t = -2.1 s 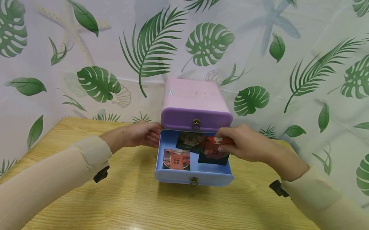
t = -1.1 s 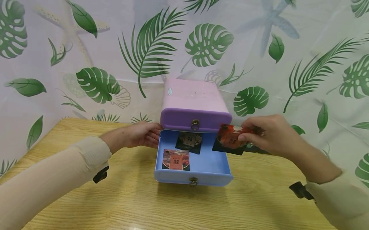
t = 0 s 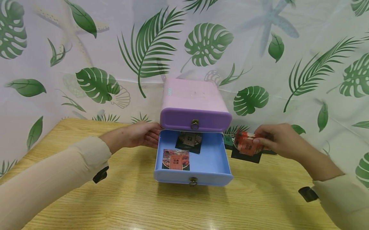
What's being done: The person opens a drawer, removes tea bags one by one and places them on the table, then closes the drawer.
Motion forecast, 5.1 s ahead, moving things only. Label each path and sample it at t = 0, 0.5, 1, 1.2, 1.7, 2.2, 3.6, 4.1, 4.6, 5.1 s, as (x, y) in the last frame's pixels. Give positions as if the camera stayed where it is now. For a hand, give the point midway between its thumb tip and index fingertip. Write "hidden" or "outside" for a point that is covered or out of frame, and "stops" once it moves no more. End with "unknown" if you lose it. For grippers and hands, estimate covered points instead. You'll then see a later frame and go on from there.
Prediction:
red and black tea bag: (247, 147) (241, 156) (237, 164) (236, 165) (236, 167) (234, 161) stops
right hand: (254, 139) (245, 147) (238, 154) (238, 155) (236, 155) (235, 150) (236, 148) (238, 140) (242, 131) (207, 151)

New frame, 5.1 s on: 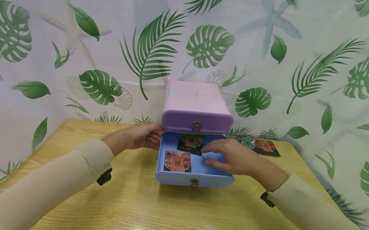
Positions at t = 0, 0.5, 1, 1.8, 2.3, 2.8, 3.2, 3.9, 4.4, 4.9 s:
beige and black tea bag: (191, 143) (188, 144) (195, 149) (204, 147) (224, 142) (246, 139) (254, 140) (255, 153) (252, 157) (252, 161)
right hand: (208, 153) (196, 145) (200, 147) (211, 144) (231, 141) (249, 139) (257, 141) (259, 152) (256, 158) (254, 166)

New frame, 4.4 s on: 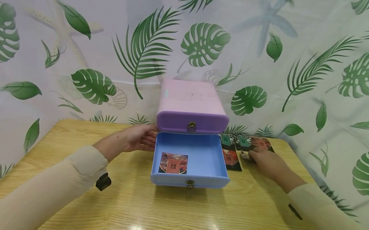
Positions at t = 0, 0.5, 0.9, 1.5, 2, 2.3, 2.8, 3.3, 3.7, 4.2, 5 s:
red and black tea bag: (173, 164) (173, 164) (173, 164) (173, 164) (173, 164) (173, 164) (172, 165) (173, 164) (172, 164) (171, 164) (180, 157)
right hand: (252, 156) (249, 164) (248, 147) (214, 152) (197, 153) (192, 154) (189, 155) (191, 154) (197, 150) (188, 156) (199, 143)

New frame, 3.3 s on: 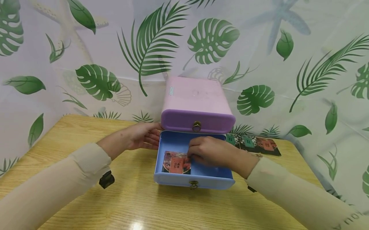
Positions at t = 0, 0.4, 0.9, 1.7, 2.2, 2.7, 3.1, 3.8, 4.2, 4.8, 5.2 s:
red and black tea bag: (176, 164) (176, 163) (175, 163) (185, 157) (220, 144) (253, 138) (281, 143) (290, 159) (284, 164) (284, 166) (281, 168)
right hand: (196, 154) (202, 150) (193, 156) (204, 143) (234, 127) (265, 122) (288, 126) (291, 141) (284, 146) (289, 151) (276, 163)

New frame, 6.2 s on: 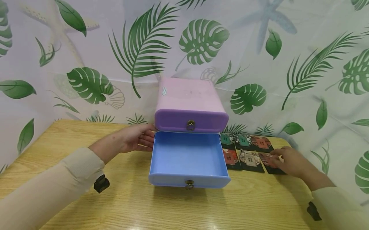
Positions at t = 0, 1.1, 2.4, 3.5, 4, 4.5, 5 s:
left hand: (165, 132) (165, 132) (164, 132) (163, 145) stops
right hand: (268, 154) (256, 147) (198, 196) (197, 194) (197, 192) (197, 193) (196, 190)

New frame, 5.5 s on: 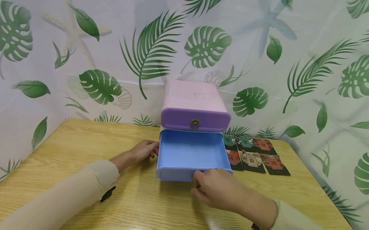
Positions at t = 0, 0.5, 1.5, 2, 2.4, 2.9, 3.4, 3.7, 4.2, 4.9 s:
blue plastic drawer: (193, 158) (193, 152) (192, 142) (192, 138) stops
right hand: (200, 183) (200, 171) (199, 153) (199, 147) (196, 147) (196, 149) (196, 154) (195, 164) (194, 163) (194, 166)

